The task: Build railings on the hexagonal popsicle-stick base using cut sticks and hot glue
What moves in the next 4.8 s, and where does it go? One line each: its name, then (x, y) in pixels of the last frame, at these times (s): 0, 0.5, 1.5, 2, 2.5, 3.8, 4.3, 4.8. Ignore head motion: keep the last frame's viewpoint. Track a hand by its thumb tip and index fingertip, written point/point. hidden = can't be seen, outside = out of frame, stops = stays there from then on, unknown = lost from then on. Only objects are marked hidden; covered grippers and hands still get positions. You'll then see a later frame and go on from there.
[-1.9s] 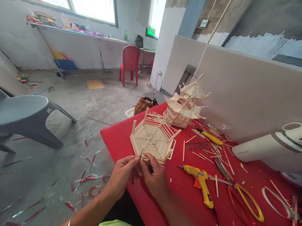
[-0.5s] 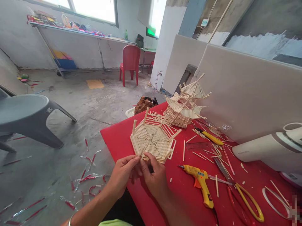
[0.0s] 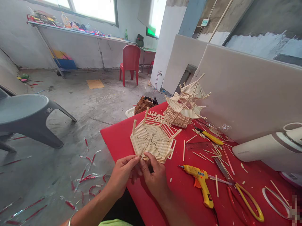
tiny cut wooden stick piece: (171, 180) (171, 180) (171, 180) (171, 180) (172, 178) (178, 186) (175, 184) (174, 186)
left hand: (141, 157)/(142, 166) (141, 157)/(142, 166) (142, 157)/(142, 166) (141, 158)/(142, 164) (157, 182)/(154, 185) (179, 190)/(174, 188) (177, 188)/(173, 188) (177, 188)/(171, 183)
right hand: (143, 162)/(142, 154) (143, 162)/(142, 154) (142, 163)/(142, 154) (145, 167)/(143, 161) (174, 179)/(174, 179) (180, 180)/(176, 186) (178, 180)/(174, 185) (180, 183)/(173, 188)

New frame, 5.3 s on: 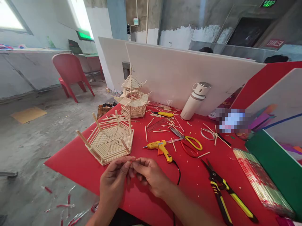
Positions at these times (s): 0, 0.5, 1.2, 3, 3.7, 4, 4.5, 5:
scissors with red and yellow handles: (184, 138) (184, 138) (184, 138) (183, 160) (146, 175) (142, 178) (138, 182) (119, 199)
tiny cut wooden stick piece: (132, 163) (139, 162) (177, 168) (135, 157) (122, 164) (119, 166) (113, 172) (98, 186)
left hand: (131, 164)/(132, 162) (142, 164)/(139, 162) (178, 169)/(173, 167) (136, 157)/(135, 162) (125, 164)/(125, 165) (120, 168)/(122, 169) (116, 173)/(119, 174) (89, 198)/(94, 195)
right hand: (133, 163)/(134, 169) (157, 167)/(156, 171) (214, 186)/(224, 176) (176, 165)/(179, 160) (141, 185)/(152, 179) (137, 192)/(149, 185) (131, 197)/(145, 188) (117, 213)/(127, 201)

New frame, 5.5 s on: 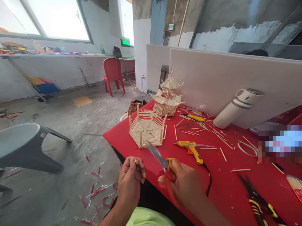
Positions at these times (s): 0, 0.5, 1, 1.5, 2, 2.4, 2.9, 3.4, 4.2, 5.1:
yellow hot glue gun: (191, 146) (191, 146) (191, 145) (192, 136) (186, 128) (183, 133) (182, 135) (183, 135) (183, 136) (190, 142)
scissors with red and yellow handles: (167, 166) (236, 152) (232, 150) stops
tiny cut wooden stick piece: (136, 162) (174, 151) (169, 149) (163, 147) (161, 145) (162, 143) (163, 145) (164, 145) (164, 146) (161, 142)
left hand: (139, 158)/(137, 166) (174, 152)/(168, 151) (173, 151)/(168, 149) (165, 148)/(162, 149) (165, 147)/(161, 145) (164, 144)/(162, 147) (165, 145)/(162, 148) (166, 146)/(162, 148) (166, 146)/(162, 148) (163, 142)/(160, 145)
right hand: (160, 174)/(171, 175) (232, 152)/(241, 159) (194, 154)/(197, 153) (191, 147)/(191, 142) (188, 135)/(188, 139) (182, 140)/(188, 140) (186, 142)/(188, 141) (187, 142)/(188, 142) (187, 143)/(188, 141) (179, 144)/(178, 146)

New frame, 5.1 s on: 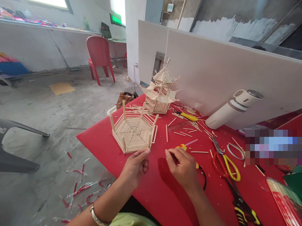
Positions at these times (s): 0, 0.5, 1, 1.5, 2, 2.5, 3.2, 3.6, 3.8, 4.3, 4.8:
right hand: (169, 153)/(168, 155) (162, 147)/(154, 138) (158, 147)/(149, 138) (156, 147)/(148, 138) (157, 148)/(149, 138) (157, 148)/(149, 138) (153, 149)/(149, 139) (152, 147)/(151, 138) (152, 147)/(152, 147) (153, 147)/(149, 148) (152, 147)/(149, 148)

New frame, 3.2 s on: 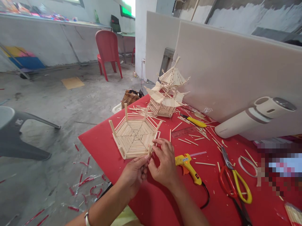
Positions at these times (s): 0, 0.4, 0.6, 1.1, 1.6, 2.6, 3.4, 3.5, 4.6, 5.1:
right hand: (153, 159)/(149, 148) (152, 157)/(152, 147) (152, 157)/(153, 157) (153, 157)/(150, 157) (153, 157)/(150, 157) (153, 157)/(149, 157) (153, 157)/(149, 157) (153, 157)/(149, 157) (152, 159)/(150, 158) (157, 159)/(153, 155)

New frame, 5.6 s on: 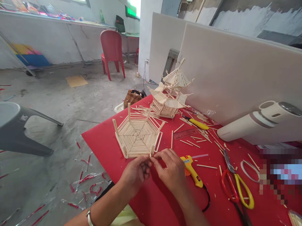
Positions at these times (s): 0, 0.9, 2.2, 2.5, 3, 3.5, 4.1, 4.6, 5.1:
left hand: (148, 157)/(149, 160) (148, 158)/(150, 160) (150, 164)/(150, 150) (149, 164)/(150, 151) (150, 164)/(151, 151) (150, 164)/(151, 151) (149, 171)/(151, 159) (169, 179)/(172, 182) (168, 175)/(172, 174)
right hand: (155, 158)/(156, 160) (153, 160)/(158, 163) (154, 158)/(154, 149) (154, 155)/(153, 151) (153, 156)/(153, 151) (153, 156)/(153, 151) (174, 158)/(173, 153) (186, 166)/(182, 164) (182, 143)/(183, 141)

